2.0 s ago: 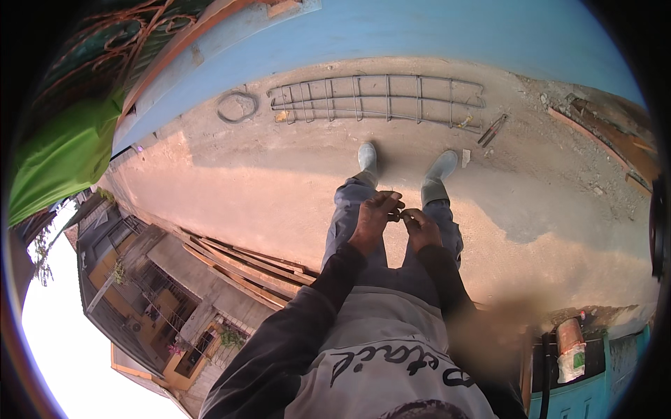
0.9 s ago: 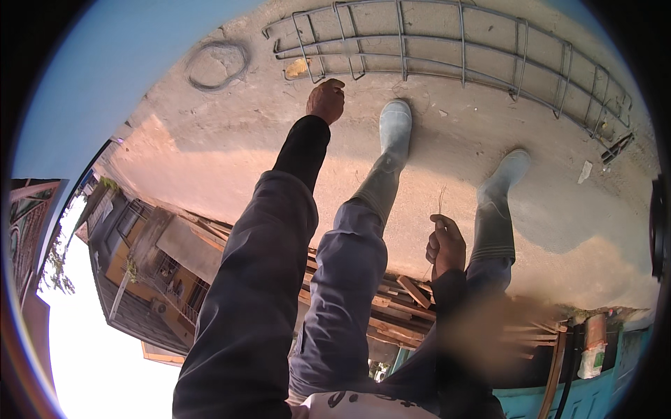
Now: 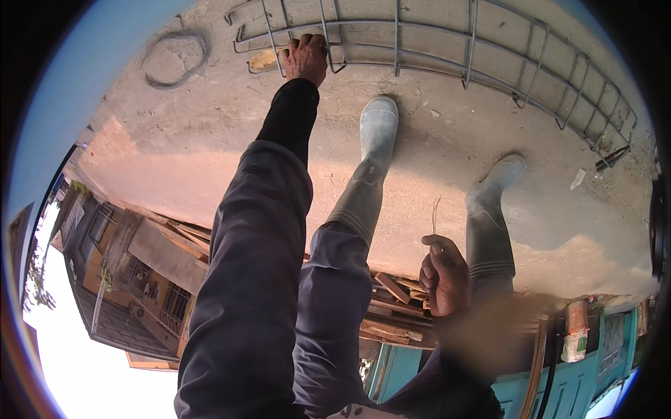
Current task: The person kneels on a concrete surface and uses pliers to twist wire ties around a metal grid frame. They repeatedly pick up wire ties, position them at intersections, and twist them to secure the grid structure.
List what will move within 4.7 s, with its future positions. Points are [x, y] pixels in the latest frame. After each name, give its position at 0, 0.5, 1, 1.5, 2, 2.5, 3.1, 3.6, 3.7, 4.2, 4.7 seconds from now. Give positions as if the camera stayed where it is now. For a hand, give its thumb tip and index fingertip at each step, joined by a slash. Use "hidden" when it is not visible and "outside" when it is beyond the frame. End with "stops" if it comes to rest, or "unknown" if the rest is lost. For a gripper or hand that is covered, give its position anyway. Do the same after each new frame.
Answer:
metal pincer pliers with red and black handles: [612, 158] [612, 158] [612, 158] [608, 151] [605, 178] [580, 177] [582, 175] [575, 171] stops
short thin wire tie: [435, 218] [467, 226] [525, 166] [558, 133] [578, 108] hidden hidden hidden hidden hidden hidden
left hand: [324, 47]/[321, 42] [487, 199]/[483, 208] [534, 172]/[527, 175] [587, 139]/[580, 128] [580, 122]/[572, 109] [566, 124]/[559, 117] stops
right hand: [435, 245]/[425, 241] [465, 243]/[453, 247] [582, 169]/[584, 167] [594, 149]/[605, 153] [593, 173]/[589, 169] [567, 183]/[561, 168] [574, 182]/[561, 159] [565, 167]/[557, 158] [566, 167]/[558, 157] [564, 166]/[559, 156] [558, 166]/[555, 165]

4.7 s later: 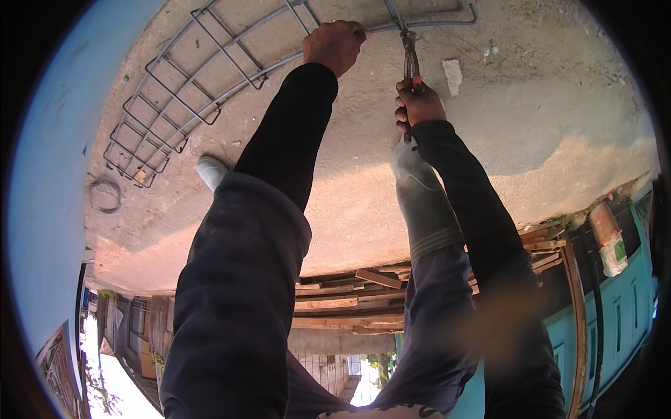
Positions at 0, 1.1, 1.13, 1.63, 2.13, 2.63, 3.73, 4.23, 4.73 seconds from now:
metal pincer pliers with red and black handles: [412, 75] [422, 64] [425, 63] [435, 47] [410, 62] stops
left hand: [369, 33]/[360, 32] [365, 37]/[359, 33] [366, 36]/[361, 33] [363, 35]/[356, 33] [369, 37]/[361, 33] [366, 37]/[363, 34] [368, 38]/[359, 34] [372, 22]/[364, 21] [392, 31]/[395, 38]
right hand: [400, 86]/[400, 88] [432, 89]/[434, 65] [430, 90]/[432, 65] [424, 54]/[442, 48] [413, 30]/[406, 33] [405, 31]/[408, 29] [390, 43]/[385, 46] [405, 45]/[406, 44] [383, 70]/[376, 68]

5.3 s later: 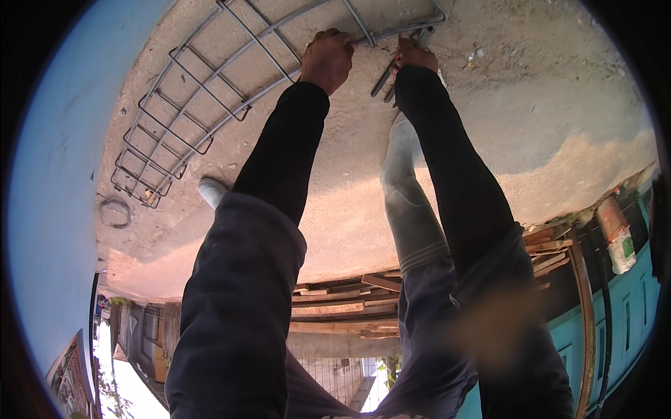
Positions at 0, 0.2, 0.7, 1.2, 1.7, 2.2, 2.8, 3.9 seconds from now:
short thin wire tie: [394, 42] [388, 39] [389, 44] [386, 45] [388, 46] [394, 54] [383, 53] [374, 46]
left hand: [351, 46]/[352, 38] [359, 43]/[359, 34] [364, 44]/[368, 39] [368, 53]/[366, 47] [369, 52]/[363, 47] [369, 51]/[365, 46] [367, 51]/[367, 47] [359, 47]/[362, 47]
right hand: [403, 37]/[399, 40] [395, 34]/[390, 33] [411, 32]/[401, 33] [405, 36]/[401, 44] [404, 34]/[402, 44] [418, 67]/[407, 65] [397, 63]/[391, 63] [390, 48]/[384, 40]

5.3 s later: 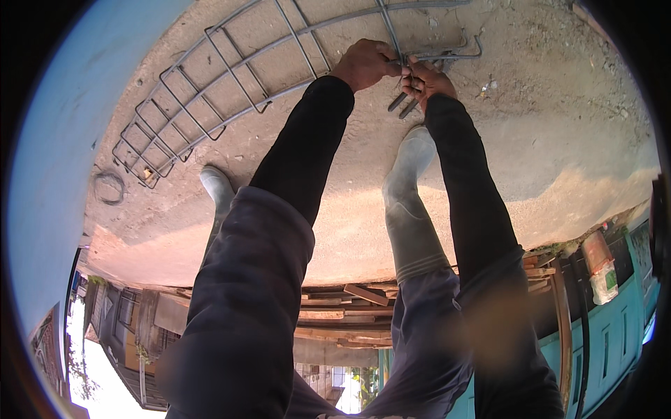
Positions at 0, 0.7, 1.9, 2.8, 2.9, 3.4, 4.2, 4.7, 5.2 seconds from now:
metal pincer pliers with red and black handles: [406, 101] [406, 101] [406, 101] [406, 101] [406, 101] [406, 101] [406, 101] [406, 101] [423, 84]
left hand: [404, 73]/[393, 63] [390, 76]/[384, 61] [391, 54]/[390, 49] [395, 61]/[392, 58] [399, 63]/[396, 59] [395, 79]/[405, 63] [406, 68]/[395, 45] [401, 67]/[393, 49] [389, 60]/[389, 52]
right hand: [407, 62]/[407, 66] [403, 64]/[401, 64] [397, 65]/[406, 72] [402, 65]/[407, 67] [402, 65]/[403, 64] [400, 77]/[403, 80] [426, 60]/[416, 58] [417, 83]/[412, 83] [402, 85]/[433, 89]

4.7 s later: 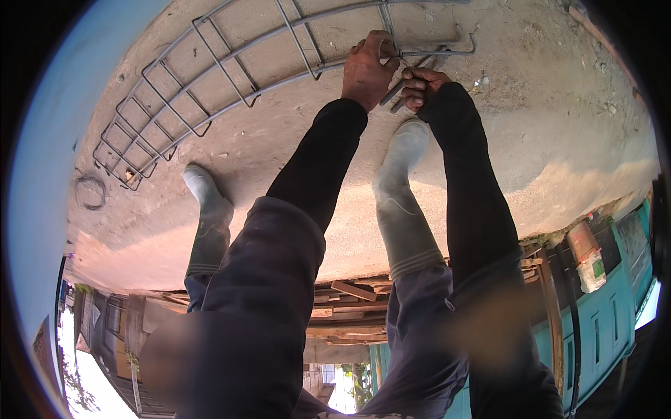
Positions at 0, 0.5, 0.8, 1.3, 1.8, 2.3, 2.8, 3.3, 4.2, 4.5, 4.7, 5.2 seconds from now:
metal pincer pliers with red and black handles: [411, 80] [414, 78] [436, 89] [438, 83] [435, 72] [428, 73] [416, 100] [410, 100] [425, 109] [423, 110] [426, 113] [414, 114]
left hand: [396, 61]/[389, 43] [385, 53]/[383, 45] [387, 58]/[388, 55] [388, 58]/[395, 57] [392, 54]/[397, 53] [400, 44]/[397, 50] [398, 39]/[392, 45] [424, 99]/[420, 107] [431, 73]/[432, 87] [426, 81]/[425, 91] [428, 81]/[427, 92] [425, 77]/[422, 91]
right hand: [411, 78]/[405, 77] [394, 79]/[424, 84] [423, 93]/[420, 98] [456, 118]/[453, 84] [463, 101]/[461, 80] [456, 97]/[453, 90] [426, 123]/[430, 111] [413, 123]/[402, 129] [462, 39]/[456, 46] [439, 142]/[454, 113] [430, 142]/[442, 126] [418, 137]/[408, 145]

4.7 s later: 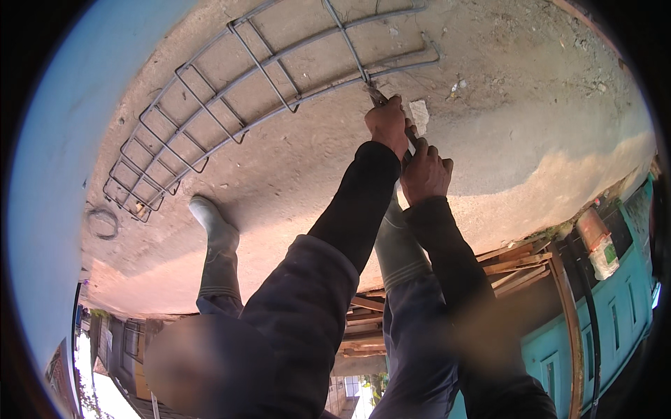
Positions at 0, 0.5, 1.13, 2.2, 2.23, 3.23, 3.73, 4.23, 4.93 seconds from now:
metal pincer pliers with red and black handles: [404, 128] [391, 131] [399, 124] [403, 126] [403, 124] [398, 125] [390, 132] stops
left hand: [402, 95]/[402, 107] [397, 93]/[395, 107] [402, 94]/[401, 100] [411, 96]/[407, 102] [411, 98]/[407, 103] [407, 95]/[401, 102] [398, 91]/[392, 106] [400, 97]/[397, 108] [403, 111]/[402, 115]
right hand: [411, 156]/[421, 138] [396, 153]/[390, 161] [400, 151]/[402, 155] [413, 142]/[417, 132] [411, 144]/[414, 136] [410, 162]/[420, 133] [389, 167]/[389, 159] [386, 157]/[382, 160] [387, 161]/[390, 159]

